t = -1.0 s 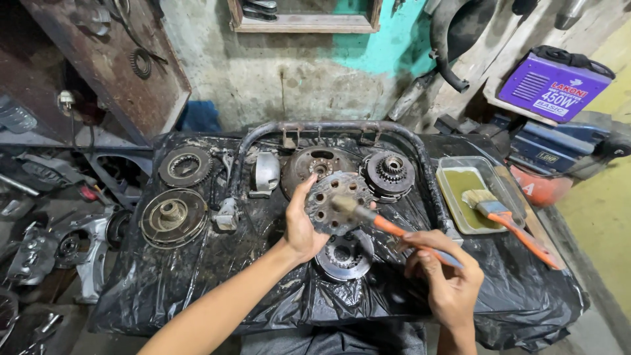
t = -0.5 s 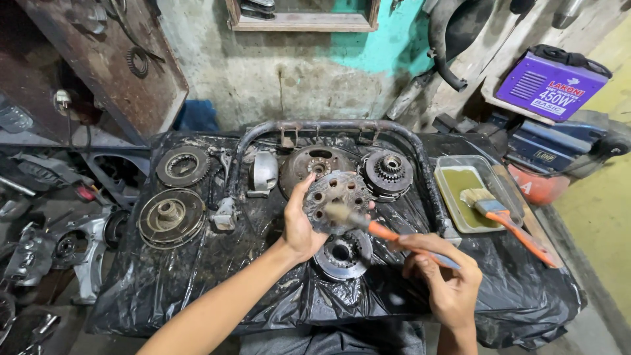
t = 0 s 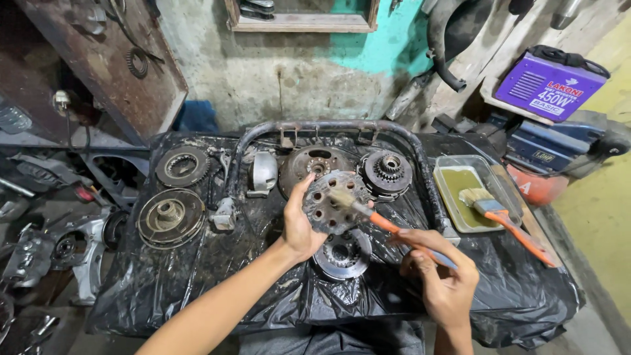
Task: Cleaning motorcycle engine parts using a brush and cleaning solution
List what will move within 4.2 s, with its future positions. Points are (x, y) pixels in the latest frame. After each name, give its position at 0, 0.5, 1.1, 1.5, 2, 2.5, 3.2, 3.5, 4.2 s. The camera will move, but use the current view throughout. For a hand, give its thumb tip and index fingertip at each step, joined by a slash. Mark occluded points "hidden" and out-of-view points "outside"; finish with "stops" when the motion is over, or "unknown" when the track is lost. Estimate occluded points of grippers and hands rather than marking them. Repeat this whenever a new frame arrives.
paintbrush with orange and grey handle: (388, 226) (391, 225) (401, 224) (396, 236) (411, 234) (386, 230) stops
left hand: (306, 177)/(340, 192) (308, 176)/(348, 180) (305, 175)/(344, 185) (305, 178)/(336, 191) (308, 178)/(340, 179) (307, 183)/(336, 190) (308, 177)/(346, 180) stops
right hand: (417, 250)/(404, 238) (421, 244)/(407, 236) (431, 244)/(415, 237) (427, 247)/(412, 242) (446, 249)/(429, 242) (417, 248)/(402, 238) (414, 251)/(401, 243) (410, 252)/(397, 243) (415, 250)/(399, 245)

